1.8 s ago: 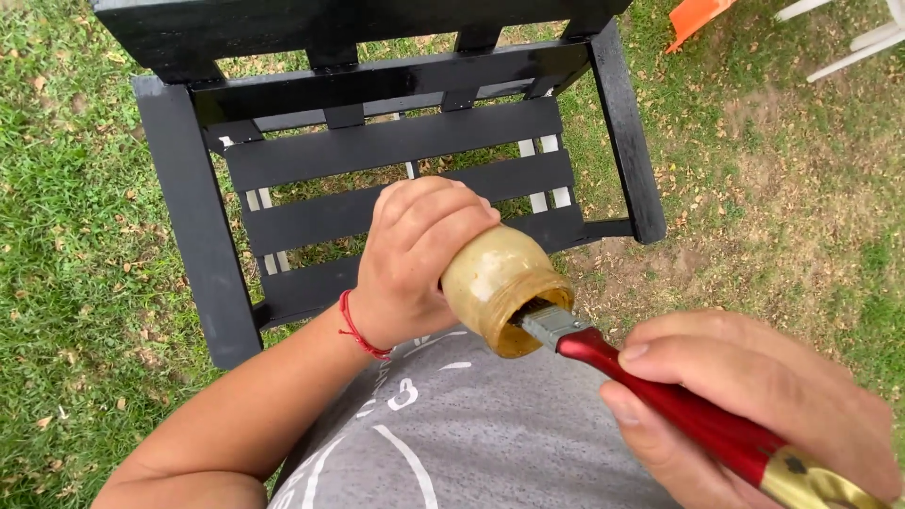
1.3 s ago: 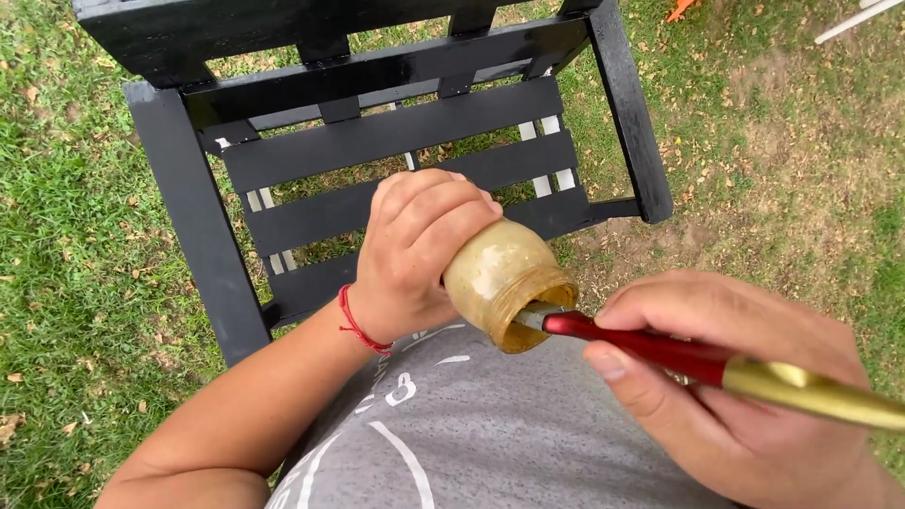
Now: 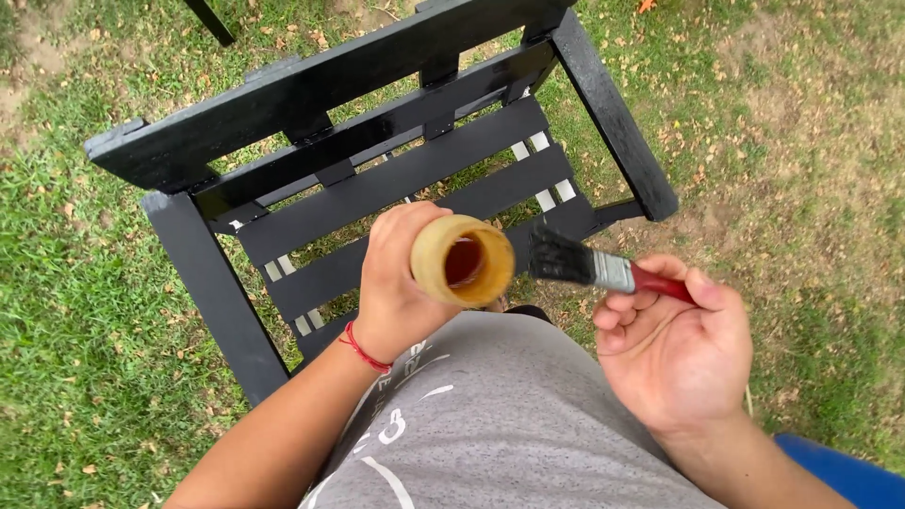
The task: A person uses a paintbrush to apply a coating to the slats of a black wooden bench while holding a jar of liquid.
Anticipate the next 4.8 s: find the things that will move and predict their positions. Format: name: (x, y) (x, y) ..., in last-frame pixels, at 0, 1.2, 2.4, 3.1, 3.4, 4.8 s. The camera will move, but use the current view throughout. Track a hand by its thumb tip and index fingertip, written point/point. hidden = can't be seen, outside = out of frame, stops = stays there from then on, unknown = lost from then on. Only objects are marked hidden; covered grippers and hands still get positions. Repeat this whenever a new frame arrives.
glass jar of amber coating: (455, 259) (422, 240) (410, 221) stops
red-handled paintbrush: (639, 279) (497, 133) (469, 107) (522, 87) (473, 102) (443, 142)
left hand: (499, 303)/(452, 220) (456, 251)/(422, 220) (434, 239)/(402, 209) (436, 232)/(405, 205) (438, 229)/(405, 204) (435, 236)/(404, 210)
right hand: (687, 279)/(645, 269) (495, 147)/(499, 129) (462, 115)/(469, 95) (522, 89)/(514, 80) (471, 105)/(467, 115) (445, 148)/(438, 143)

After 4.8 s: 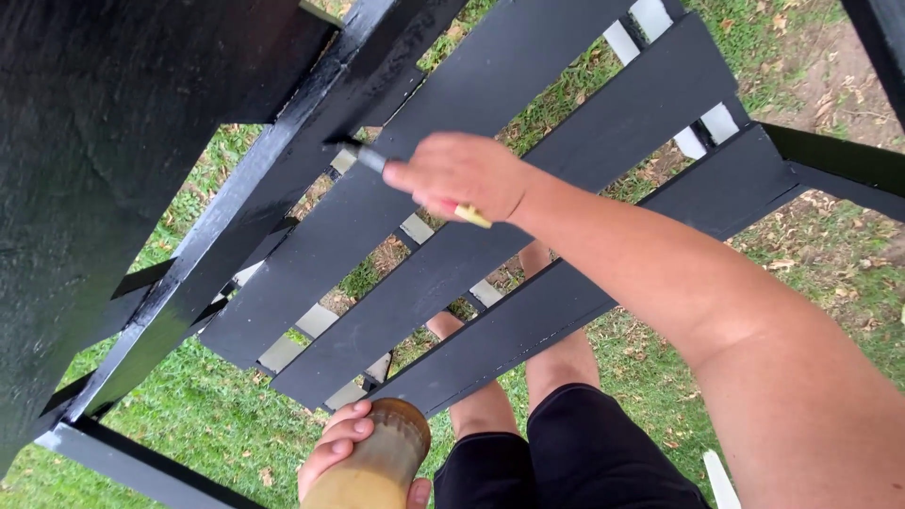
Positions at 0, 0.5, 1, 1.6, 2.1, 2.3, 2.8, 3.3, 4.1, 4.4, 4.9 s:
glass jar of amber coating: (369, 465) (373, 459) (364, 464) (361, 461) (358, 470) (355, 477) (351, 489) (346, 497) (353, 498) stops
red-handled paintbrush: (402, 175) (459, 74) (558, 26) (470, 157) (503, 133) (483, 99) (499, 74) (504, 64) (480, 101) outside (493, 108)
left hand: (418, 488)/(349, 438) (423, 481)/(354, 434) (414, 486)/(347, 434) (410, 476)/(342, 434) (408, 481)/(340, 441) (403, 487)/(336, 449) (400, 497)/(332, 459) (394, 502)/(326, 465) (401, 503)/(335, 465) stops
right hand: (410, 183)/(389, 187) (467, 92)/(446, 73) (544, 68)/(540, 31) (508, 226)/(448, 183) (533, 158)/(524, 142) (495, 105)/(476, 117) (504, 85)/(486, 90) (509, 81)/(495, 75) (487, 114)/(469, 110) (575, 13)/(558, 6) (499, 123)/(480, 120)

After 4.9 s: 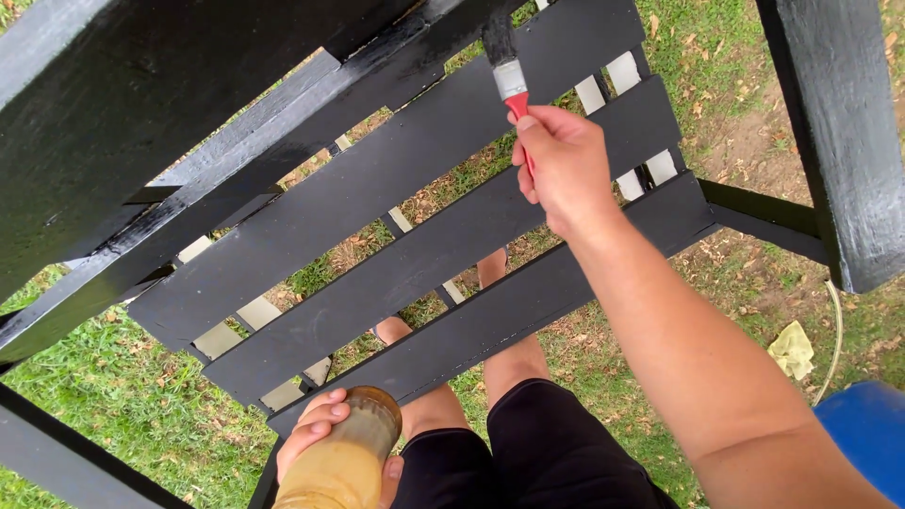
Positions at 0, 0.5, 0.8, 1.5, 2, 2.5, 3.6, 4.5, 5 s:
glass jar of amber coating: (341, 455) (338, 456) (335, 467) (347, 462) (348, 461) (340, 462) (342, 449) (360, 446) (352, 455)
red-handled paintbrush: (519, 109) (618, 21) (491, 55) (456, 123) (503, 73) (564, 40) (503, 74) (570, 79) (523, 110)
left hand: (391, 461)/(326, 421) (387, 462)/(320, 422) (389, 468)/(320, 430) (393, 469)/(331, 428) (399, 465)/(334, 427) (395, 463)/(327, 423) (392, 458)/(328, 415) (410, 454)/(346, 409) (406, 458)/(338, 416)
right hand: (524, 121)/(504, 118) (600, 77)/(604, 20) (485, 99)/(491, 46) (465, 138)/(446, 118) (514, 82)/(500, 92) (568, 59)/(551, 49) (513, 92)/(506, 77) (560, 105)/(561, 101) (527, 118)/(527, 148)

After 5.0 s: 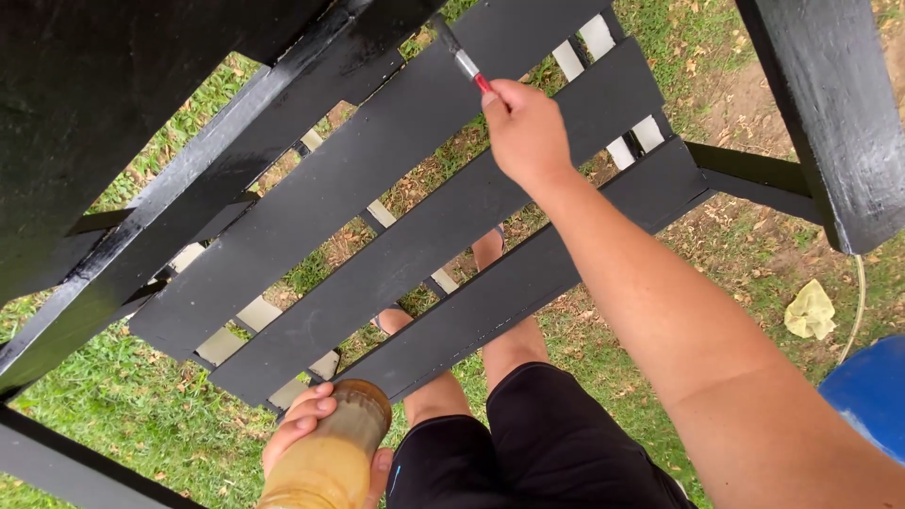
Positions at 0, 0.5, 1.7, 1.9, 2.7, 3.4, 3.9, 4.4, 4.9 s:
glass jar of amber coating: (327, 454) (335, 452) (338, 457) (345, 455) (348, 445) (345, 445) (337, 451) (313, 457) (307, 456)
red-handled paintbrush: (484, 85) (458, 38) (487, 28) (430, 63) (464, 61) (458, 61) (446, 53) (427, 88) (459, 50)
left hand: (383, 453)/(310, 417) (392, 448)/(321, 415) (398, 452)/(329, 413) (404, 447)/(334, 410) (405, 440)/(337, 399) (401, 442)/(335, 401) (396, 444)/(326, 409) (374, 451)/(301, 416) (369, 450)/(294, 416)
right hand: (489, 93)/(492, 125) (466, 53)/(462, 62) (493, 50)/(475, 52) (442, 75)/(451, 102) (474, 66)/(482, 96) (470, 72)/(479, 94) (448, 66)/(447, 97) (438, 92)/(444, 120) (470, 54)/(462, 80)

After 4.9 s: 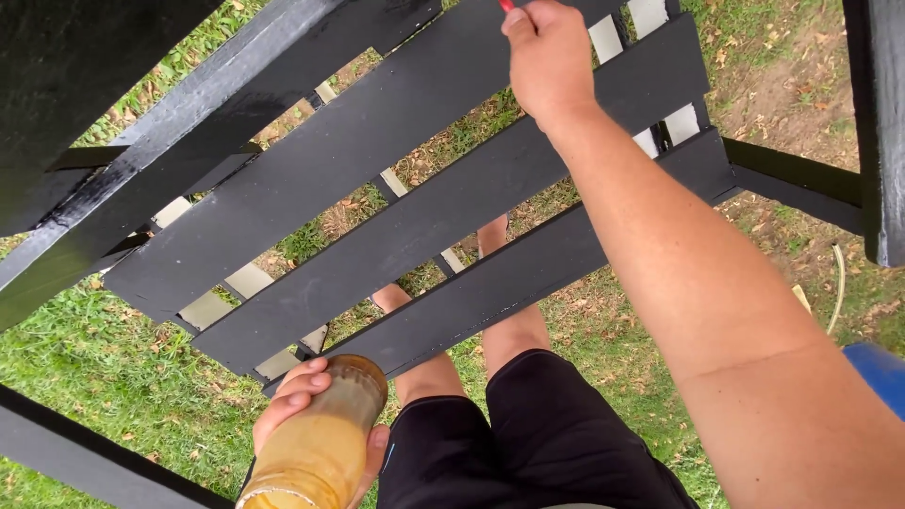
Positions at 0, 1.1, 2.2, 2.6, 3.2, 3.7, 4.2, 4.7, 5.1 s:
glass jar of amber coating: (317, 440) (334, 441) (322, 448) (320, 445) (321, 448) (316, 447) (339, 408) (360, 390) (364, 390)
red-handled paintbrush: (506, 6) (504, 17) (445, 62) (507, 6) (498, 63) (500, 60) (503, 36) outside (509, 50)
left hand: (382, 436)/(303, 396) (397, 438)/(323, 397) (387, 443)/(312, 403) (384, 441)/(309, 405) (387, 444)/(312, 407) (377, 447)/(300, 404) (380, 419)/(310, 389) (400, 407)/(327, 373) (403, 409)/(332, 369)
right hand: (517, 12)/(504, 42) (516, 32)/(506, 64) (456, 75)/(469, 100) (521, 18)/(498, 41) (507, 74)/(499, 104) (508, 67)/(494, 91) (513, 52)/(505, 65) outside (527, 59)/(534, 85)

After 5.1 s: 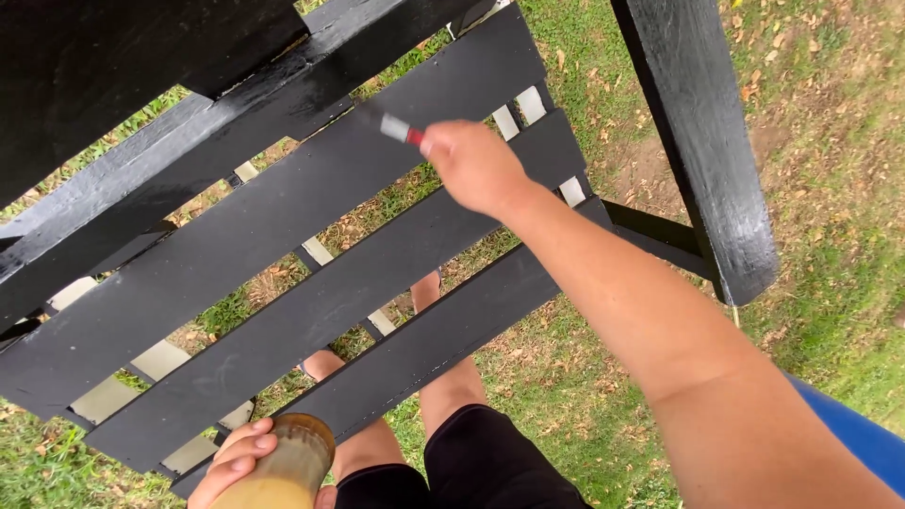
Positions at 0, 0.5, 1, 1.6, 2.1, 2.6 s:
glass jar of amber coating: (280, 471) (282, 465) outside outside outside outside
red-handled paintbrush: (416, 137) (546, 23) (513, 40) (571, 386) outside outside
left hand: (323, 487)/(244, 452) (327, 479)/(246, 446) outside/(225, 490) outside outside outside
right hand: (432, 144)/(440, 165) (540, 58)/(519, 42) (518, 90)/(493, 66) (568, 414)/(580, 359) outside outside

